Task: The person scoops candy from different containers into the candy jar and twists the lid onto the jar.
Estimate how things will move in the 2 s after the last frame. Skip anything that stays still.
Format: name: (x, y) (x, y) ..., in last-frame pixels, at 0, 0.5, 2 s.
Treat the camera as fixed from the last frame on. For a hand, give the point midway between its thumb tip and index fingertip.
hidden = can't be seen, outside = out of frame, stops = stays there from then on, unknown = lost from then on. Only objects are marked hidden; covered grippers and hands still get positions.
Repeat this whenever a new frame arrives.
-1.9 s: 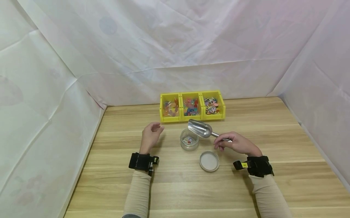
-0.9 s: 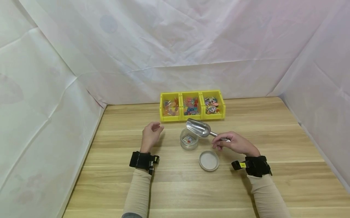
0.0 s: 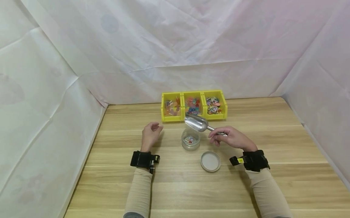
metal scoop: (198, 124) (196, 120) (184, 112)
left hand: (160, 125) (161, 124) (173, 122)
right hand: (212, 138) (209, 134) (194, 123)

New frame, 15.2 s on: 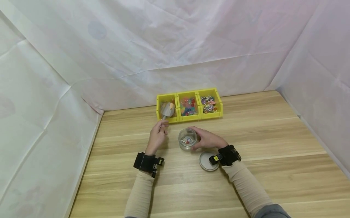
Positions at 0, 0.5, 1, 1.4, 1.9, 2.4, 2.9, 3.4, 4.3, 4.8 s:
metal scoop: (167, 110) (167, 110) (167, 110) (172, 110) (178, 111) (181, 112) (185, 115) (187, 117) (190, 118) (191, 119)
clear round candy jar: (188, 139) (192, 136) (194, 134) (197, 132) (200, 131) stops
orange wrapped candy: (172, 106) (171, 105) (173, 105) (178, 104) (184, 106) (188, 108) (192, 111) (194, 113) (196, 116) (197, 117)
left hand: (165, 124) (163, 124) (164, 124) (167, 125) (171, 126) (174, 128) (176, 131) (177, 132) stops
right hand: (189, 140) (192, 135) (195, 133) (197, 131) (201, 130) stops

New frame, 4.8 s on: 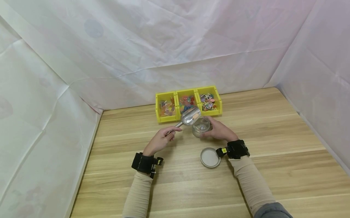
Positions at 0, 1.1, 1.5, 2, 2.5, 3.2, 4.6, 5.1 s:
orange wrapped candy: (196, 116) (197, 116) (197, 116) (197, 120) (202, 127) stops

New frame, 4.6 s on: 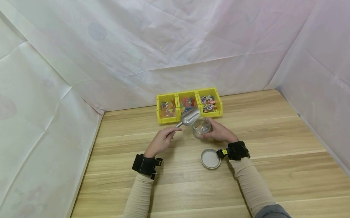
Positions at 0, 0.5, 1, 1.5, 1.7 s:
metal scoop: (190, 117) (187, 116) (186, 115) (185, 114) (184, 112)

